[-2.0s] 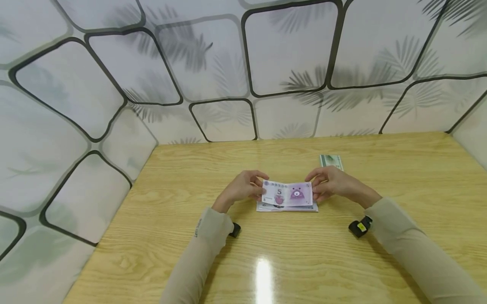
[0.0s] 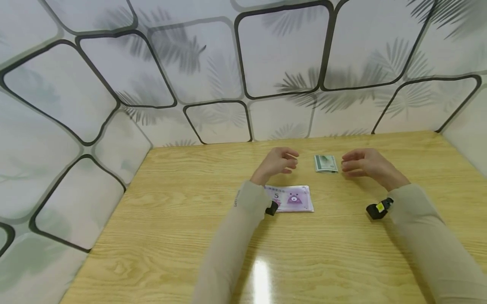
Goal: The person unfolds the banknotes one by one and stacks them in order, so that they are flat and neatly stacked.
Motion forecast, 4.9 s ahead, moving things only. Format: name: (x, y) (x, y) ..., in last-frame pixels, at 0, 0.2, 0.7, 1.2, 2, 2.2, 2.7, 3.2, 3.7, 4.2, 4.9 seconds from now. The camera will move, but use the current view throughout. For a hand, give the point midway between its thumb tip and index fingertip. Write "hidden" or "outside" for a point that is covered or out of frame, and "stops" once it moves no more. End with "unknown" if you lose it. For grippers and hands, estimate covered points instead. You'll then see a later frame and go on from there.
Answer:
green banknote: (326, 164) (326, 164) (326, 164) (326, 164) (323, 166) (324, 162) (326, 158) (329, 157) (322, 160) (318, 161) (313, 161)
left hand: (297, 159) (301, 158) (307, 160) (313, 159) (318, 164) (316, 161) (318, 158) (320, 158) (304, 151) (296, 148) (290, 152)
right hand: (342, 161) (343, 160) (342, 160) (338, 160) (332, 161) (332, 161) (331, 162) (330, 154) (334, 160) stops

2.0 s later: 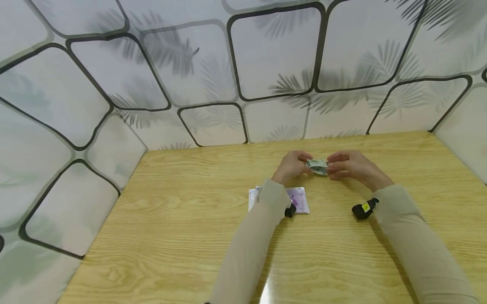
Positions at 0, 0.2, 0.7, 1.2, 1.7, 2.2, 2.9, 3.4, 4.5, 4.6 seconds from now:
green banknote: (317, 167) (318, 164) (320, 160) (323, 159) (316, 162) (312, 162) (307, 162) (306, 163) (300, 164) (299, 164)
left hand: (313, 165) (312, 162) (314, 159) (315, 159) (299, 152) (291, 150) (286, 154) (283, 155) (275, 157) (274, 158)

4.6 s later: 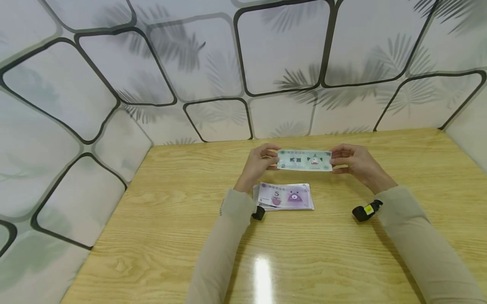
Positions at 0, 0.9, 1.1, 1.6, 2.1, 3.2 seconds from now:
green banknote: (304, 160) (299, 164) (298, 166) (295, 169) (292, 172) (288, 182)
left hand: (279, 154) (274, 157) (272, 159) (269, 162) (267, 165) (264, 174)
right hand: (327, 156) (322, 157) (319, 158) (315, 163) (312, 166) (310, 178)

